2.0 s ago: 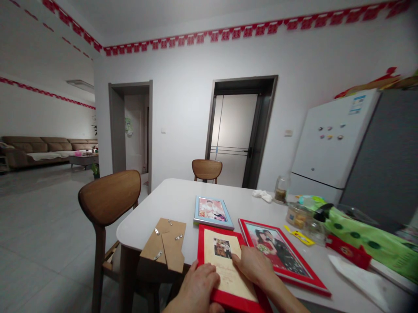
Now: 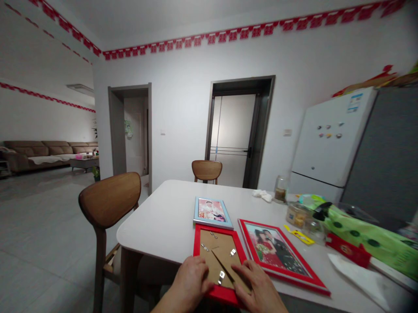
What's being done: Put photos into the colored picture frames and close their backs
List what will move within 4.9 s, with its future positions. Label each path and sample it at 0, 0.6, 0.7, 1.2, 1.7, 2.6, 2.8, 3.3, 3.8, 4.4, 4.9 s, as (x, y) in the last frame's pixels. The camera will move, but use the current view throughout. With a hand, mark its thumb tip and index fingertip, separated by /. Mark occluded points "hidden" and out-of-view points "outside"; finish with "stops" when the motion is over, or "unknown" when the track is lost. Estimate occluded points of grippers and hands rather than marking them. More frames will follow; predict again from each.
red picture frame: (221, 263) (219, 259) (219, 259) (221, 261) (221, 263) (217, 261) (215, 263) (217, 269) (228, 234) (280, 241) (272, 244)
brown backing board with stand: (221, 260) (218, 255) (218, 255) (220, 258) (221, 260) (216, 257) (213, 263) (216, 268) (228, 230) hidden hidden
wedding photo with purple background: hidden hidden hidden hidden hidden hidden hidden hidden hidden (280, 240) (273, 244)
left hand: (212, 284)/(210, 279) (218, 305)/(213, 276) (217, 304)/(213, 272) (215, 303)/(211, 270) (216, 304)/(211, 277) (213, 306)/(208, 281) outside/(207, 285) (217, 308)/(215, 285) (229, 263)/(229, 248) (265, 258)/(253, 237) (239, 247)/(230, 232)
right hand: (237, 282)/(231, 266) (225, 296)/(216, 281) (224, 296)/(216, 284) (232, 264)/(227, 256) (234, 256)/(235, 265) (203, 256)/(202, 261) (210, 244)/(207, 244) (215, 231)/(216, 238) (242, 254)/(235, 255) (300, 243)/(292, 239) (280, 240)/(276, 232)

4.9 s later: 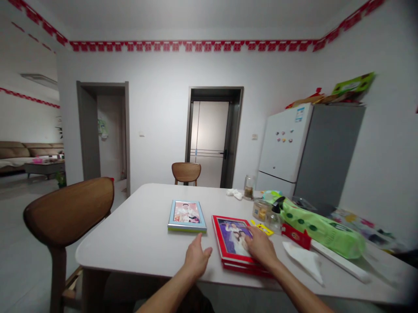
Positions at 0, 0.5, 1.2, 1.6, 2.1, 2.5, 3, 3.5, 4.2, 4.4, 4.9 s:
light blue picture frame: (187, 215) (186, 215) (178, 244) (185, 265) stops
brown backing board with stand: hidden hidden (169, 239) (179, 264) stops
right hand: (244, 235)/(242, 228) (187, 229)/(184, 227) (201, 234)/(190, 231) (205, 269)/(199, 258) (206, 265)/(204, 255) (201, 253)/(198, 258) (202, 253)/(199, 257) (199, 249)/(197, 252) (176, 275)/(172, 272) (168, 260)/(168, 260) (183, 239)/(184, 241)

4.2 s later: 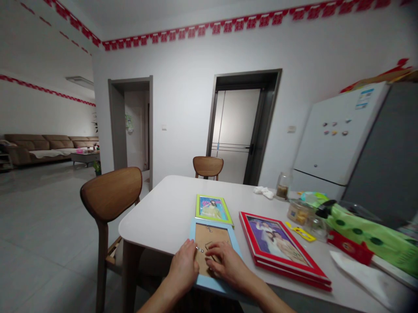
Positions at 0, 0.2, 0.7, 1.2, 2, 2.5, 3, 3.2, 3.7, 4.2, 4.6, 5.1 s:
brown backing board with stand: (215, 250) (215, 250) (214, 252) (213, 253) (199, 239) (164, 240) stops
wedding photo with pink background: hidden hidden hidden hidden hidden (215, 255) (222, 245) (219, 240) (187, 245) (190, 247) (190, 244) (190, 215)
left hand: (193, 263)/(197, 244) (192, 262)/(196, 243) (194, 265)/(198, 245) (194, 265)/(197, 245) (185, 232)/(186, 236) (152, 235)/(152, 229) (218, 272)/(214, 244) (235, 272)/(240, 252) (173, 249)/(172, 236) (178, 266)/(179, 248) (189, 270)/(199, 255) (172, 221)/(175, 215)
right hand: (209, 262)/(204, 258) (199, 247)/(198, 247) (212, 230)/(212, 232) (216, 243)/(214, 237) (206, 240)/(204, 232) (244, 269)/(246, 256) (243, 254)/(234, 256) (238, 250)/(235, 255) (247, 267)/(245, 255) (246, 266)/(247, 257) (246, 268)/(245, 257) (228, 257)/(225, 247)

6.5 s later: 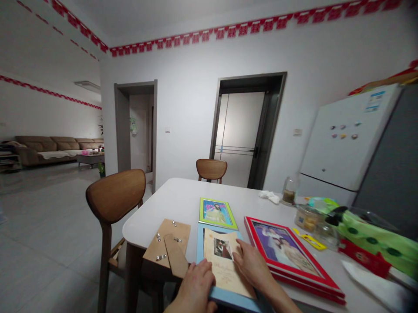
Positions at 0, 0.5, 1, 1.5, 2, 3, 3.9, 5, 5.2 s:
brown backing board with stand: (169, 244) (169, 244) (169, 243) (191, 242) (232, 264) (226, 257) (226, 258) (218, 257) (217, 257)
left hand: (215, 312)/(217, 286) (218, 312)/(221, 282) (150, 267)/(158, 245) (178, 260)/(184, 248) (225, 294)/(226, 282) (216, 301)/(214, 277) (215, 302)/(213, 281) (209, 304)/(206, 276) (210, 304)/(207, 275)
right hand: (236, 251)/(236, 239) (233, 253)/(231, 251) (177, 265)/(180, 248) (209, 264)/(202, 243) (255, 293)/(245, 277) (231, 304)/(220, 280) (232, 259)/(228, 261) (229, 249)/(227, 254) (231, 252)/(229, 256)

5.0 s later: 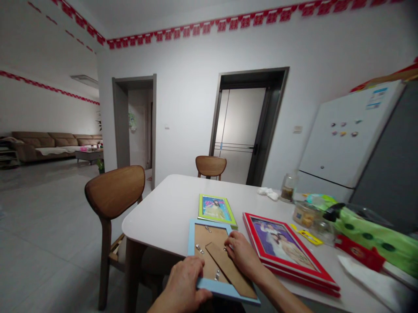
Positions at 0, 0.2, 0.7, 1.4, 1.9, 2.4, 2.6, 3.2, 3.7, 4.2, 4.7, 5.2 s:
light blue picture frame: (217, 256) (217, 257) (215, 253) (213, 254) (212, 259) (215, 260) (216, 243) (285, 228) (280, 234) (284, 240) stops
brown backing board with stand: (217, 253) (217, 253) (214, 249) (212, 249) (211, 257) (214, 258) (217, 242) hidden hidden hidden hidden hidden
wedding photo with pink background: hidden hidden hidden hidden hidden hidden hidden (286, 227) (280, 232) (284, 238) stops
lime green picture frame: (216, 210) (216, 210) (216, 210) (216, 210) (216, 210) (216, 210) (216, 210) (216, 210) (216, 210) (218, 212) (217, 234) (208, 238)
left hand: (207, 297)/(205, 271) (208, 298)/(206, 269) (207, 298)/(206, 271) (207, 301)/(203, 277) (205, 310)/(204, 276) (216, 282)/(221, 280) (220, 279)/(224, 264) (272, 240)/(256, 220) (252, 234)/(241, 223) (224, 231)/(218, 226) (226, 261)/(230, 251) (193, 245)/(186, 232)
right hand: (228, 245)/(225, 249) (230, 247)/(227, 251) (205, 247)/(200, 249) (200, 245)/(198, 248) (207, 228)/(209, 231) (213, 220)/(215, 227) (243, 229)/(239, 231) (311, 238)/(303, 228) (311, 240)/(305, 231) (249, 246)/(242, 233) (246, 250)/(240, 237) (214, 249)/(211, 240)

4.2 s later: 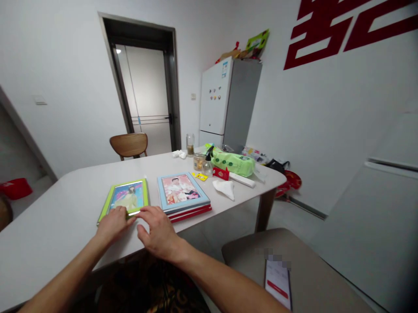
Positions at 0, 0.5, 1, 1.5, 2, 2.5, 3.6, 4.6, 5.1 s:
lime green picture frame: (126, 200) (113, 232) (103, 244) (109, 253) (110, 255) (113, 254) (115, 250) (111, 251) (115, 260)
brown backing board with stand: hidden hidden (99, 245) (106, 251) (107, 253) (111, 251) (115, 248) (115, 246) (105, 242)
left hand: (131, 218)/(126, 216) (121, 260)/(127, 243) (62, 280)/(62, 261) (84, 309)/(81, 275) (88, 312)/(86, 296) (99, 309)/(92, 290) (102, 312)/(94, 286) (103, 306)/(97, 283) (83, 267)/(79, 247)
right hand: (139, 228)/(133, 218) (139, 233)/(135, 222) (107, 255)/(107, 243) (115, 270)/(105, 269) (108, 278)/(103, 280) (100, 277)/(98, 271) (111, 228)/(110, 225) (119, 252)/(121, 241) (107, 244)/(109, 234)

